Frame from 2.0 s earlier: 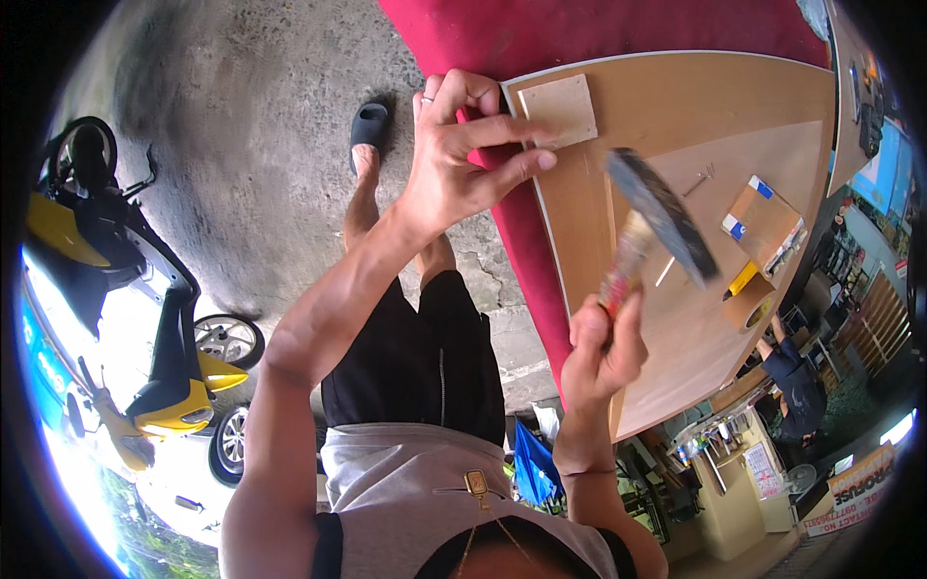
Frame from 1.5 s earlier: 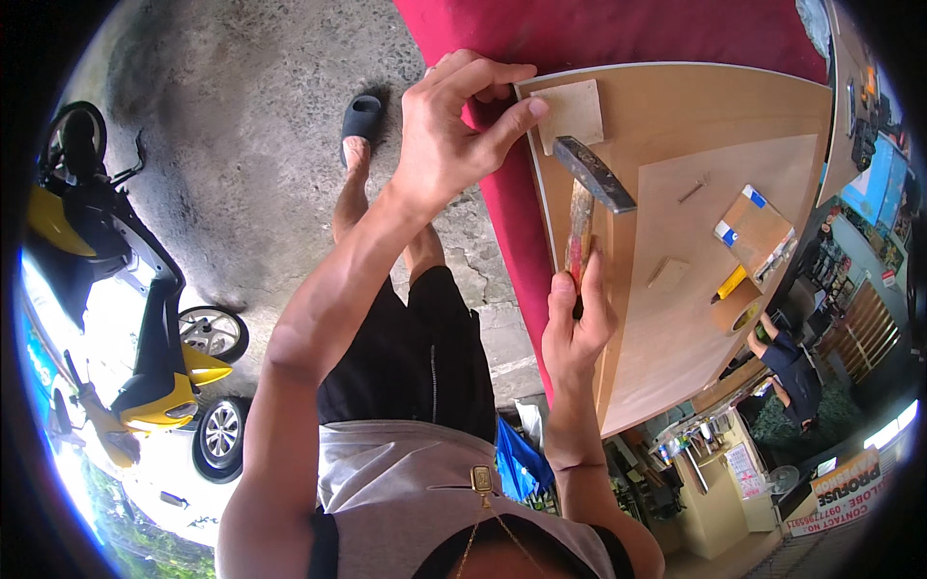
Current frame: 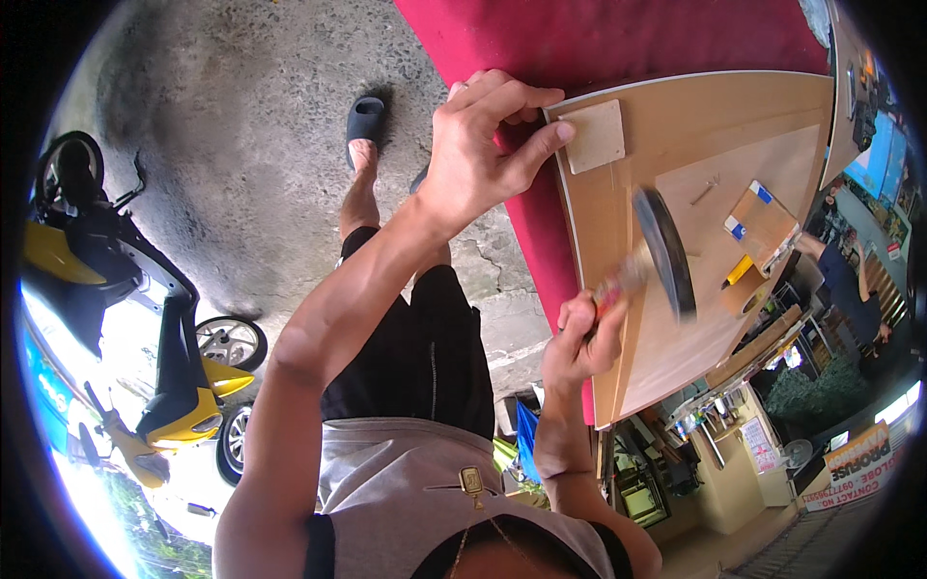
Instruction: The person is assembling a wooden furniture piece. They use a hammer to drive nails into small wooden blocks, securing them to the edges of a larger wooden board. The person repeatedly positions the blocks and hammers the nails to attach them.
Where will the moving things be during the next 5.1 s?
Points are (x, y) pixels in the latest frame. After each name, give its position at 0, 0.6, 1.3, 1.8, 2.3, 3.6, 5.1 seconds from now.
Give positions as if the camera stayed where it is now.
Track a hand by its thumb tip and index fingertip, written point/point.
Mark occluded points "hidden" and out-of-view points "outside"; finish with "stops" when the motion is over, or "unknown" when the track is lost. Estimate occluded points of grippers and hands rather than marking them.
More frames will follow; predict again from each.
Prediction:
hammer with wooden handle: (642, 265) (590, 243) (603, 299) (661, 311) (610, 277) (552, 279) (607, 235)
small metal nail: hidden hidden hidden hidden (487, 263) hidden (618, 142)
left hand: (564, 131)/(554, 96) (550, 135)/(545, 100) (702, 161)/(707, 160) (665, 198)/(677, 201) (484, 249)/(517, 241) (603, 119)/(613, 121) (601, 124)/(623, 130)
right hand: (570, 291)/(602, 264) (546, 289)/(583, 260) (560, 325)/(578, 309) (590, 309)/(617, 309) (490, 268)/(541, 267) (456, 277)/(492, 274) (516, 261)/(602, 265)

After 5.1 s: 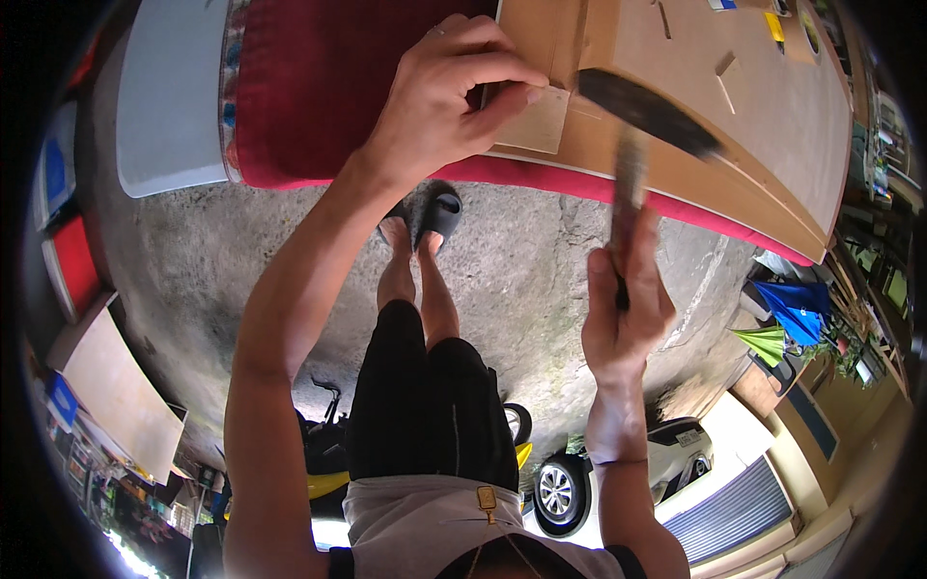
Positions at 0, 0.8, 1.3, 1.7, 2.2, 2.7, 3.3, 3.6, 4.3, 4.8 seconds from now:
hammer with wooden handle: (630, 162) (614, 149) (591, 144) (707, 184) (665, 156) (592, 136) (604, 159) (644, 230) (688, 228) (732, 207)
small metal nail: (552, 84) (534, 80) (535, 77) (567, 98) (567, 98) hidden hidden hidden hidden hidden
left hand: (526, 87)/(540, 74) (520, 78)/(525, 62) (518, 72)/(524, 62) (522, 73)/(525, 61) (516, 71)/(523, 62) (518, 72)/(523, 63) (503, 70)/(510, 56) outside (630, 8)/(642, 5) (577, 149)/(599, 141)
right hand: (594, 249)/(644, 200) (598, 250)/(644, 195) (582, 248)/(621, 195) (603, 252)/(661, 207) (602, 251)/(648, 199) (593, 242)/(629, 185) (592, 251)/(631, 193) (600, 298)/(639, 257) (592, 246)/(618, 242) (590, 166)/(635, 190)

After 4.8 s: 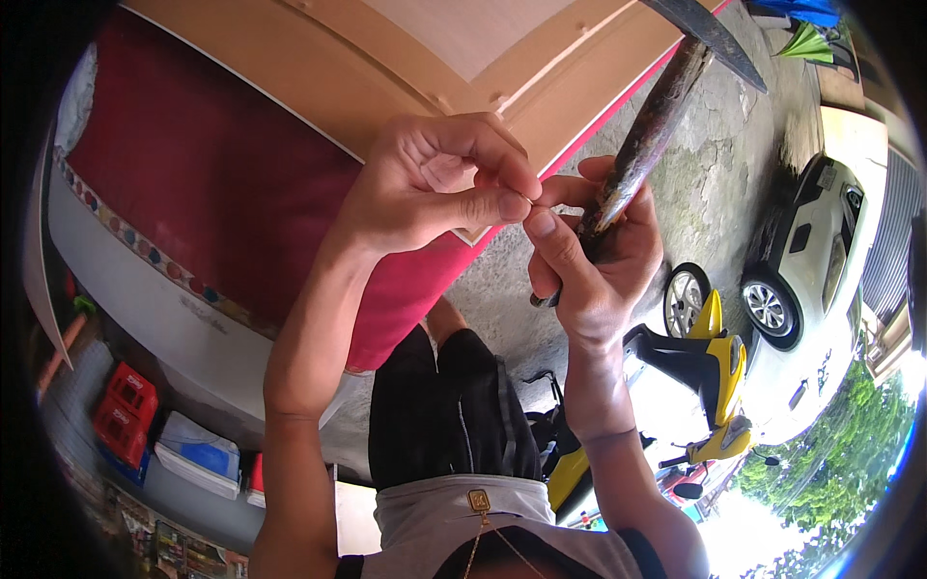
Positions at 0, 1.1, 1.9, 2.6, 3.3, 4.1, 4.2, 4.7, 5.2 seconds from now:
hammer with wooden handle: (668, 98) (615, 261) (542, 203) (572, 195) (595, 200) (568, 191) (645, 238) (573, 195) (536, 196)
small metal nail: (532, 203) (484, 153) (488, 157) (501, 169) hidden hidden hidden hidden hidden
left hand: (514, 215)/(520, 193) (476, 150)/(474, 138) (482, 158)/(479, 149) (491, 163)/(485, 160) (468, 136)/(462, 143) (465, 137)/(461, 145) (465, 136)/(462, 145) (466, 135)/(462, 143) (456, 130)/(456, 133)
right hand: (534, 213)/(583, 165) (542, 330)/(566, 306) (549, 289)/(580, 238) (545, 288)/(575, 235) (559, 299)/(595, 251) (550, 283)/(585, 237) (558, 293)/(599, 253) (554, 290)/(586, 241) (547, 290)/(568, 235)

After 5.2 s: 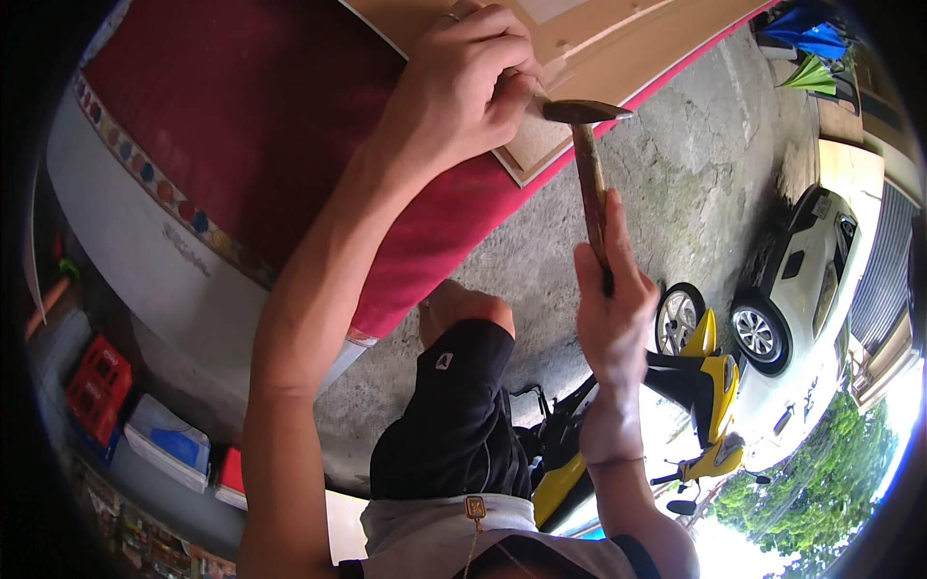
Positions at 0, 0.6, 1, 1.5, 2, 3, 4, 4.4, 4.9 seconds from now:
hammer with wooden handle: (587, 153) (587, 159) (605, 193) (625, 248) (692, 227) (691, 209) (644, 228) (626, 210) (611, 206)
small metal nail: hidden hidden hidden hidden hidden (586, 293) (538, 142) (544, 143) (553, 141)
left hand: (525, 67)/(527, 67) (506, 35)/(500, 10) (492, 7)/outside outside (569, 267)/(590, 263) (575, 302)/(587, 279) (526, 137)/(530, 133) (528, 140)/(535, 135) (530, 140)/(539, 137)
right hand: (589, 255)/(618, 195) (591, 254)/(616, 192) (595, 277)/(627, 222) (595, 314)/(632, 267) (603, 312)/(632, 273) (597, 295)/(627, 255) (579, 302)/(599, 279) (571, 295)/(598, 263) (587, 280)/(625, 224)

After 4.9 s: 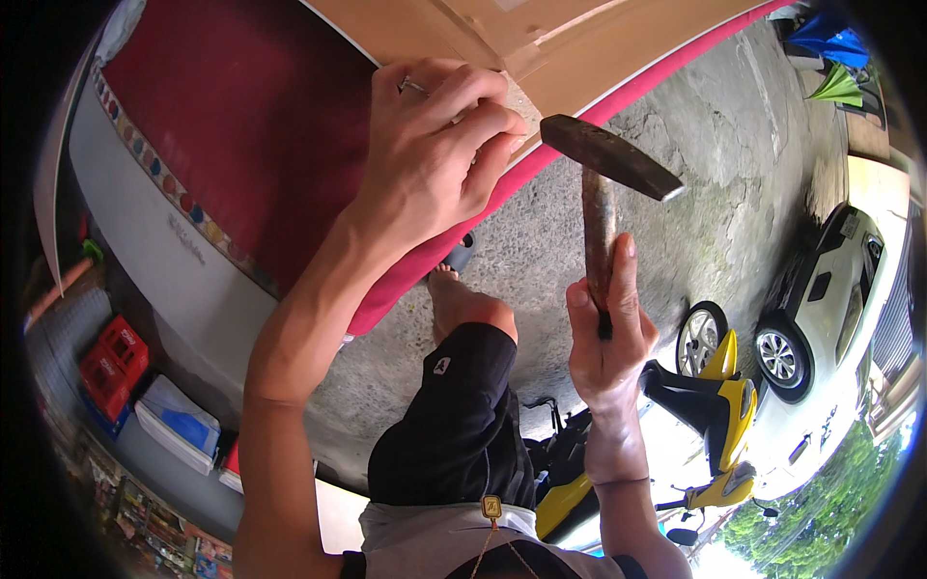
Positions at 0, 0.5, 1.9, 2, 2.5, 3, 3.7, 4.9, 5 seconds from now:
hammer with wooden handle: (598, 207) (635, 221) (623, 197) (724, 248) (685, 223) (605, 204) (592, 194) (610, 303) (613, 304)
left hand: (505, 135)/(511, 130) (507, 137)/(513, 131) (486, 98)/(505, 83) (487, 98)/(506, 82) (490, 98)/(511, 85) (488, 101)/(509, 90) (491, 99)/(511, 84) outside outside
right hand: (572, 289)/(612, 226) (580, 301)/(621, 244) (593, 300)/(641, 243) (601, 307)/(658, 254) (611, 306)/(666, 258) (581, 299)/(622, 245) (570, 291)/(605, 231) (584, 363)/(617, 323) (585, 364)/(618, 325)

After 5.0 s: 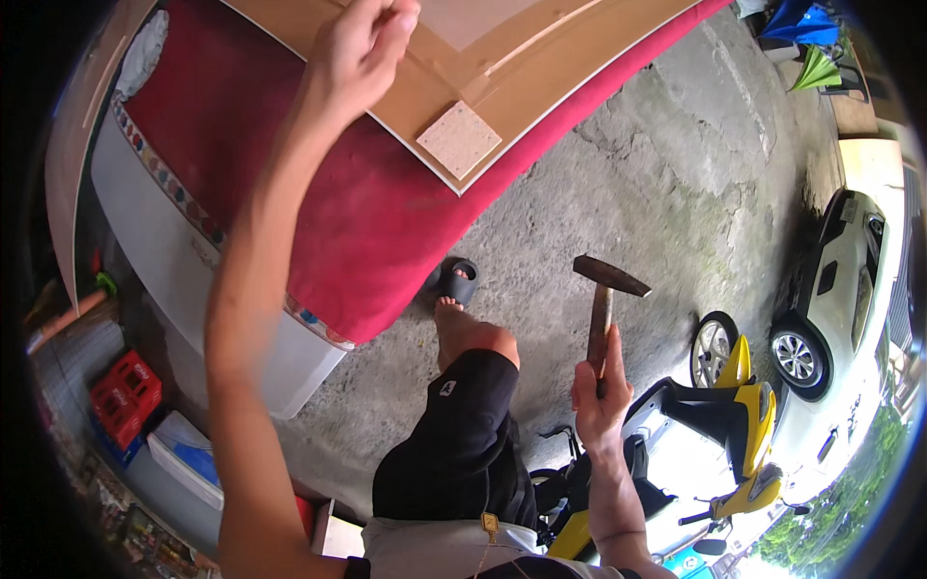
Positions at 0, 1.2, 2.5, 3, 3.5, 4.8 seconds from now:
hammer with wooden handle: (601, 308) (606, 293) (541, 179) (528, 189) (608, 191) (555, 193)
left hand: (409, 23)/(417, 9) (443, 149)/(439, 142) (455, 149)/(450, 142) (443, 137)/(444, 133) (434, 125)/(438, 100) (438, 125)/(445, 100)
right hand: (580, 368)/(608, 328) (568, 362)/(603, 318) (540, 275)/(555, 205) (541, 282)/(553, 213) (553, 289)/(575, 221) (543, 297)/(570, 239)

